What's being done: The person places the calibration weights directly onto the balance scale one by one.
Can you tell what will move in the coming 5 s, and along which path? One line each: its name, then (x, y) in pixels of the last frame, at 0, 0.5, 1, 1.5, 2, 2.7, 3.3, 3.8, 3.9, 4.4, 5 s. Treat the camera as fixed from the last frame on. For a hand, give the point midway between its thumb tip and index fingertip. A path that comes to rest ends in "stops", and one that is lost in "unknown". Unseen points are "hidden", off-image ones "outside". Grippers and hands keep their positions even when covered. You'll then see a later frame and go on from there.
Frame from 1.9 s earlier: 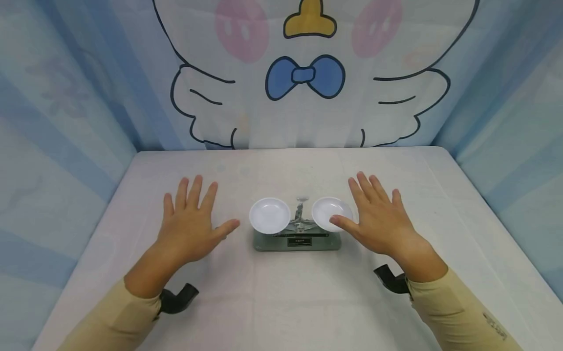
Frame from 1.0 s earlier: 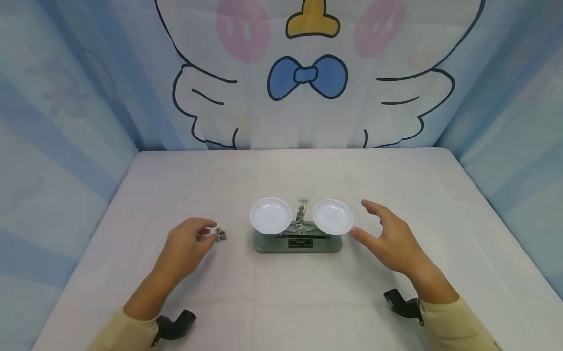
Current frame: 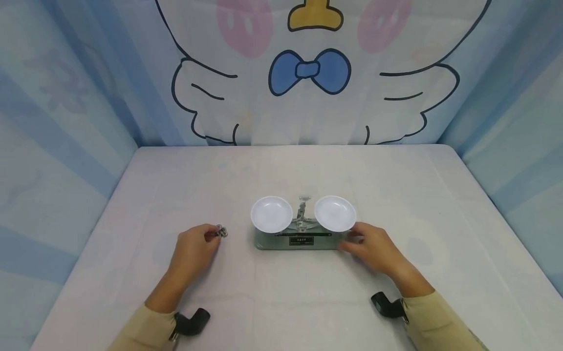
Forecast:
medium silver calibration weight: (217, 234) (217, 234) (218, 234) (218, 234) (224, 227) (256, 202) (266, 200) (268, 202) (268, 202) (268, 203) (269, 207)
left hand: (220, 234) (221, 237) (223, 238) (222, 239) (228, 228) (261, 205) (271, 202) (272, 203) (273, 203) (273, 204) (266, 203)

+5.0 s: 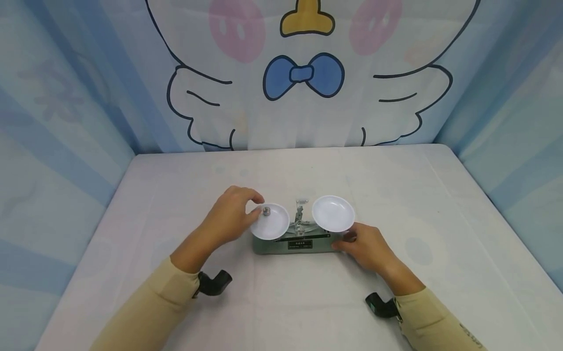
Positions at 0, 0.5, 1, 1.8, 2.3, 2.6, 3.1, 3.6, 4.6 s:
medium silver calibration weight: (218, 233) (218, 233) (218, 233) (216, 232) (224, 215) (237, 208) (261, 203) (273, 207) (275, 210)
left hand: (263, 207) (235, 214) (221, 229) (220, 232) (228, 216) (241, 209) (264, 205) (276, 208) (279, 212)

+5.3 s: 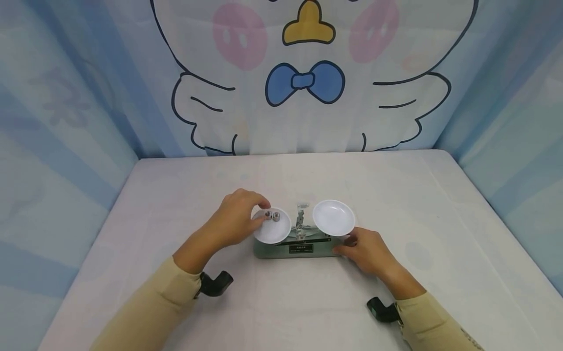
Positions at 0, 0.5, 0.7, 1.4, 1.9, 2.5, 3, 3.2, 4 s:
small silver calibration weight: (224, 239) (224, 239) (224, 239) (224, 239) (224, 238) (222, 237) (233, 225) (241, 223) (262, 217)
left hand: (270, 213) (233, 219) (225, 224) (224, 236) (228, 240) (225, 237) (235, 224) (244, 222) (264, 219)

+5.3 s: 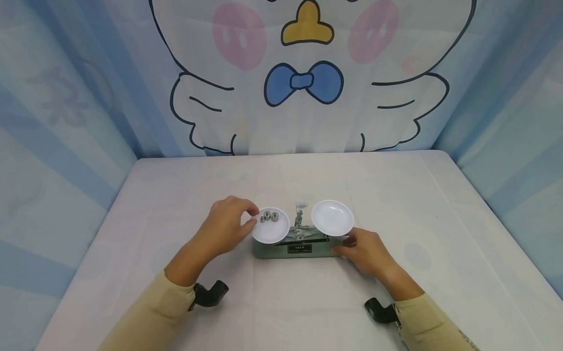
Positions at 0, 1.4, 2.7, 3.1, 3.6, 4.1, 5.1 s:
small silver calibration weight: hidden (226, 241) (246, 224) (260, 221) (266, 222) (266, 221) (267, 218)
left hand: (259, 218) (229, 241) (249, 226) (264, 223) (269, 225) (269, 224) (269, 219)

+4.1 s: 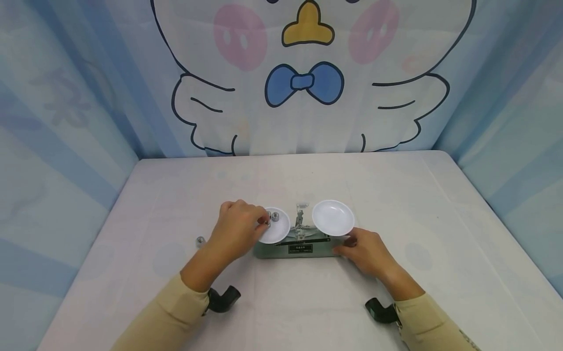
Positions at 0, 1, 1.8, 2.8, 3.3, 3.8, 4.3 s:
large silver calibration weight: (201, 242) (201, 242) hidden (199, 240) (203, 236) (231, 225) (284, 202)
left hand: (270, 224) (270, 219) (227, 220) (207, 241) (213, 237) (238, 225) (291, 206)

